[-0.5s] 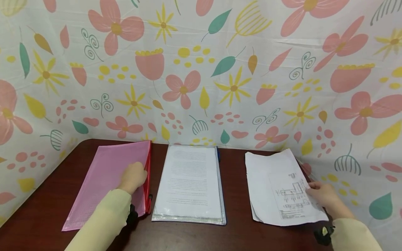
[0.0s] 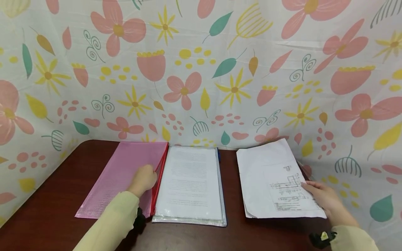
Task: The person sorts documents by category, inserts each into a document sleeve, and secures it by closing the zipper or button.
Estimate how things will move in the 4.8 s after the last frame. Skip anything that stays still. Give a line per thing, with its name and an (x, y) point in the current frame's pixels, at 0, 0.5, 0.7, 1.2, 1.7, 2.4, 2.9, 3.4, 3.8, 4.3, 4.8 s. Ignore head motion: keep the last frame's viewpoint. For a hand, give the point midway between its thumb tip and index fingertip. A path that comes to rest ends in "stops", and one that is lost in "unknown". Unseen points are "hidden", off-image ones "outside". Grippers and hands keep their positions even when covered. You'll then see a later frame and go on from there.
pink mesh document pouch with red zipper: (128, 176) (134, 175) (138, 176) (147, 176) (155, 177) (163, 177) stops
white paper sheets with technical drawing: (275, 179) (263, 179) (258, 179) (245, 179) (235, 178) (229, 180) (224, 176) (222, 173) (219, 174) (217, 175) (216, 179)
clear blue-zipper sleeve holding text pages: (192, 183) (198, 183) (201, 183) (209, 184) (218, 186) (226, 186) stops
left hand: (159, 175) (167, 175) (170, 175) (178, 176) (185, 177) (189, 176) (192, 177) (197, 177) (199, 179) (203, 181) (198, 187)

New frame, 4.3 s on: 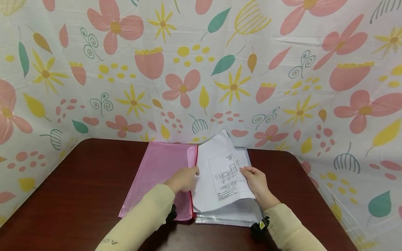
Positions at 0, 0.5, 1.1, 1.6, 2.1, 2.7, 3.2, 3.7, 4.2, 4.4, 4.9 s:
white paper sheets with technical drawing: (217, 173) (216, 177) (216, 178) (217, 177) (217, 174) (217, 173) (213, 172) (208, 172) stops
left hand: (202, 179) (198, 185) (204, 191) (195, 177) (193, 173) (194, 173) (197, 173) stops
right hand: (247, 168) (245, 177) (248, 182) (251, 183) (252, 180) (252, 179) (247, 181) (241, 180) (235, 175) (234, 170) (236, 166)

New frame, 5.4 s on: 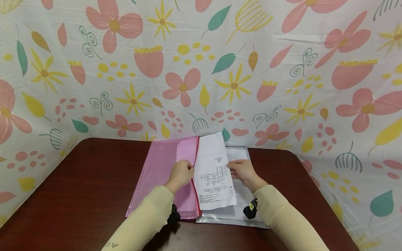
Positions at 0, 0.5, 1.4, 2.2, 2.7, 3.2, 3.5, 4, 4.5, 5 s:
white paper sheets with technical drawing: (203, 172) (200, 171) (192, 172) (186, 172) (186, 170) (183, 170) (181, 171) (179, 171) (177, 171) (175, 173)
right hand: (234, 164) (229, 165) (222, 165) (216, 166) (216, 166) (214, 166) (212, 166) (208, 166) (208, 166) (207, 183)

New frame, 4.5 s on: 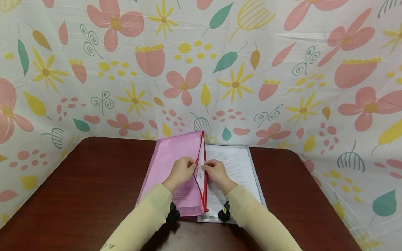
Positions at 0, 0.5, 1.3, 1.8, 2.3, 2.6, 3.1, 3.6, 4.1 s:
white paper sheets with technical drawing: (178, 170) (176, 172) (172, 176) stops
left hand: (202, 165) (202, 165) (206, 189) (204, 193) (204, 193) unknown
right hand: (210, 165) (209, 182) (211, 216) (211, 215) (210, 213) (210, 209) (209, 203) (209, 199) (209, 194)

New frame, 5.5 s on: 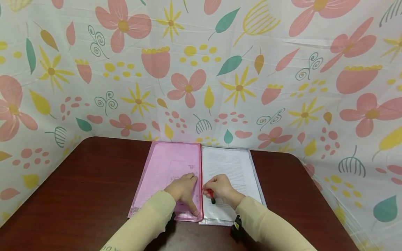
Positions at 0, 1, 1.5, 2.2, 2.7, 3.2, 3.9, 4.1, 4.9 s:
right hand: (211, 187) (210, 180) (210, 176) (209, 171) (209, 166) (209, 161) (210, 155) (210, 153) (210, 143)

